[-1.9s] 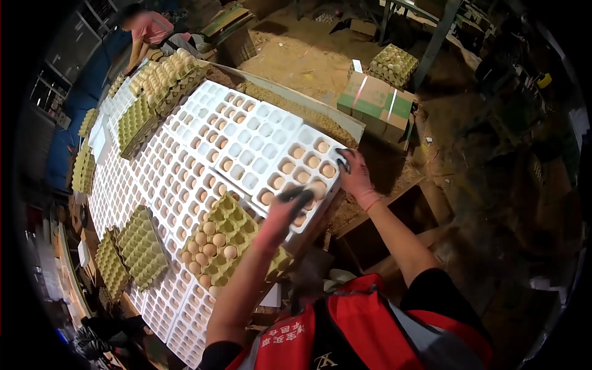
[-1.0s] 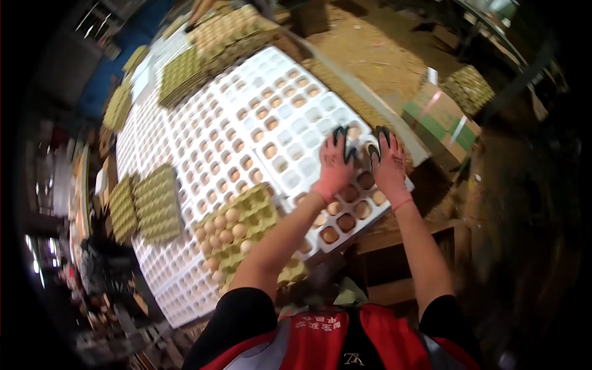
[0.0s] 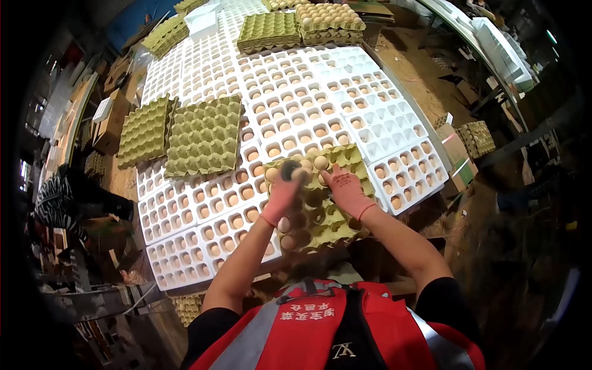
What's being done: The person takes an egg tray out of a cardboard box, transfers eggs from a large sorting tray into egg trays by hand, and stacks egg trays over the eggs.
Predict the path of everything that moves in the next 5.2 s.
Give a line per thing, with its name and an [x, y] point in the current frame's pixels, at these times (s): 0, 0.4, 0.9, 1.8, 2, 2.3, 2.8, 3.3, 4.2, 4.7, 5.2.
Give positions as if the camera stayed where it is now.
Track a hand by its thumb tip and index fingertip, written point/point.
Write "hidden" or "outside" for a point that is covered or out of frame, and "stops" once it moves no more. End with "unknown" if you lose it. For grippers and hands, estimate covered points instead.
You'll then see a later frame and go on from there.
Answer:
handful of eggs: [322, 170] [327, 150] [383, 146] hidden hidden hidden hidden hidden hidden hidden hidden
handful of eggs: [287, 172] [291, 162] [294, 171] [389, 103] [385, 117] hidden hidden hidden hidden hidden hidden
handful of eggs: hidden hidden hidden [284, 169] [284, 169] [284, 169] [274, 169] [287, 174] [413, 143] [410, 118] hidden
handful of eggs: hidden hidden hidden [285, 208] [285, 208] [285, 208] [282, 226] [278, 206] [298, 183] [387, 119] [404, 102]
left hand: [307, 174]/[302, 166] [296, 164]/[298, 158] [289, 191]/[297, 175] [397, 109]/[395, 99] [394, 134]/[393, 119] [310, 221]/[308, 208] [289, 255]/[286, 235] [286, 231]/[287, 211] [310, 182]/[309, 181] [403, 128]/[404, 117] [420, 107]/[422, 96]
right hand: [330, 189]/[326, 171] [326, 162]/[322, 146] [383, 148]/[386, 137] [425, 143]/[422, 134] [426, 143]/[424, 134] [340, 168]/[335, 157] [280, 168]/[269, 162] [292, 194]/[281, 177] [409, 153]/[415, 140] [413, 123]/[410, 115] [438, 131]/[440, 123]

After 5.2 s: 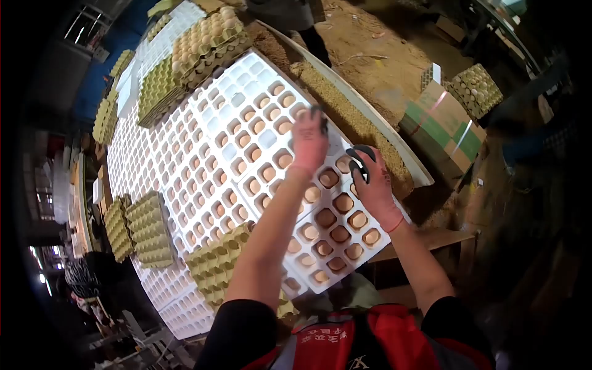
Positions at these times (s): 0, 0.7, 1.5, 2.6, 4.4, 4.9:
green pulp egg tray: [236, 270] [216, 280] [174, 298] [174, 303] stops
left hand: [324, 127]/[321, 107] [193, 327]/[195, 320] [149, 309]/[142, 304] [186, 260]/[176, 248] [214, 142]/[212, 131] [239, 91]/[234, 84]
right hand: [351, 170]/[353, 154] [232, 284]/[216, 260] [249, 326]/[247, 313] [210, 272]/[201, 258] [249, 104]/[252, 102] [260, 81]/[260, 69]

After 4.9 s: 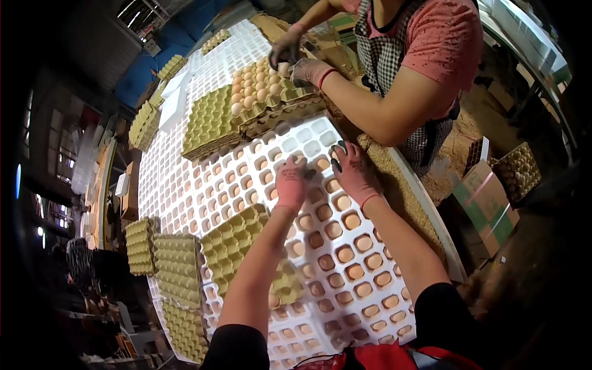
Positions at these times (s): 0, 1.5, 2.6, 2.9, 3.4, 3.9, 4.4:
green pulp egg tray: [245, 254] [258, 275] [261, 278] [258, 279] [180, 313] [177, 336] [190, 331]
green pulp egg tray: [178, 269] [178, 269] [178, 269] [178, 269] [178, 269] [174, 270] [142, 266]
left hand: [310, 170]/[305, 159] [231, 314]/[226, 307] [242, 322]/[227, 312] [239, 319]/[225, 307] [178, 351]/[175, 345] [153, 343]/[154, 338] [170, 346]/[166, 337]
right hand: [335, 164]/[337, 150] [291, 178]/[294, 166] [272, 75]/[275, 75] [275, 160]/[271, 156] [196, 329]/[191, 306] [177, 295]/[181, 281] [134, 294]/[130, 282]

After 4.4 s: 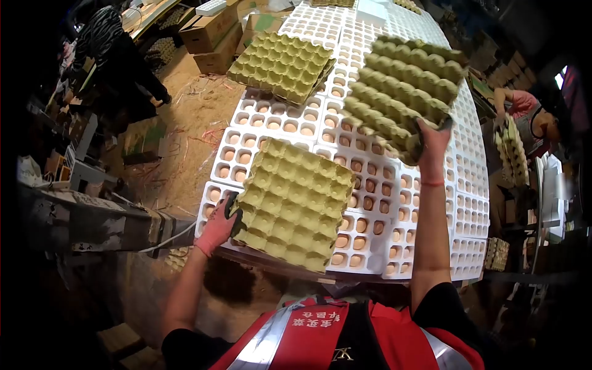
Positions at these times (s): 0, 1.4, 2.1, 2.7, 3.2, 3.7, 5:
green pulp egg tray: [402, 97] [296, 214] [233, 193] [246, 212] stops
left hand: [238, 214]/[230, 195] [257, 213]/[245, 194] [206, 207]/[195, 193] [413, 303]/[426, 299] [400, 302]/[416, 292] [309, 350]/[303, 338] [165, 248]/[169, 244]
right hand: [418, 116]/[433, 106] [338, 239]/[354, 221] [336, 275]/[342, 262] [406, 317]/[411, 311] [433, 326]/[436, 320] [378, 317]/[375, 308] [277, 312]/[277, 307]

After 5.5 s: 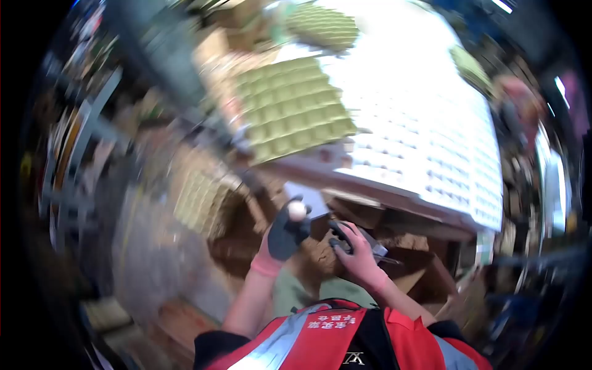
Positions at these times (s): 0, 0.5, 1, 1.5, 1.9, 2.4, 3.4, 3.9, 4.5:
green pulp egg tray: [294, 108] [294, 108] [294, 108] [294, 108] [294, 108] [294, 108] outside [334, 12] [329, 13]
pale egg: [297, 211] [433, 220] [421, 212] [407, 203] [395, 196] [295, 198] hidden hidden hidden
brown egg: hidden hidden [421, 183] [418, 180] [421, 163] hidden hidden hidden hidden
left hand: [280, 210]/[297, 202] [435, 223]/[435, 213] [416, 198]/[412, 175] [394, 187]/[397, 169] [399, 200]/[405, 192] [292, 180]/[295, 175] [335, 12]/[336, 16] [330, 31]/[328, 37] [337, 36]/[329, 31]
right hand: [332, 246]/[333, 225] [460, 255]/[468, 239] [447, 240]/[448, 229] [418, 188]/[425, 175] [423, 171]/[427, 159] [398, 143]/[400, 127] outside [362, 11]/[373, 22] [356, 27]/[349, 29]

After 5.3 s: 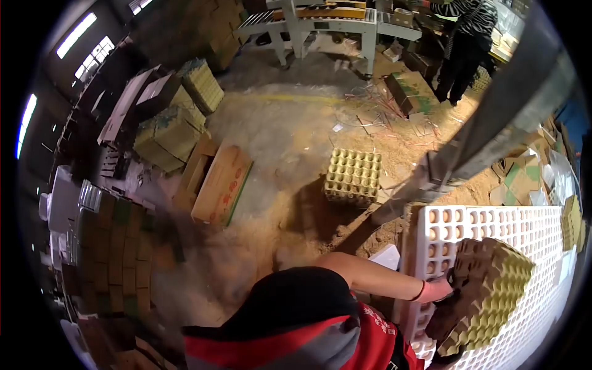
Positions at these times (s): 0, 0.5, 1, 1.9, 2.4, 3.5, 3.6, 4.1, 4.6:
green pulp egg tray: [490, 296] [353, 232] [296, 119] [349, 31] [442, 49] [583, 169] hidden [581, 202] hidden
stack of green pulp egg trays: [467, 291] [294, 214] [272, 122] [340, 28] [433, 43] [578, 162] [582, 181] [577, 200] hidden
pale egg: hidden hidden [240, 150] hidden hidden hidden hidden [559, 183] hidden
left hand: [457, 288]/[456, 273] [277, 222]/[276, 194] [243, 144]/[251, 143] [344, 34]/[349, 39] [407, 33]/[409, 39] [571, 151]/[571, 156] [578, 170]/[577, 176] [559, 182]/[559, 186] [523, 177]/[521, 181]
right hand: [442, 315]/[448, 310] [343, 281]/[338, 273] [300, 168]/[294, 165] [352, 48]/[355, 50] [437, 60]/[436, 58] [580, 178]/[580, 179] unknown

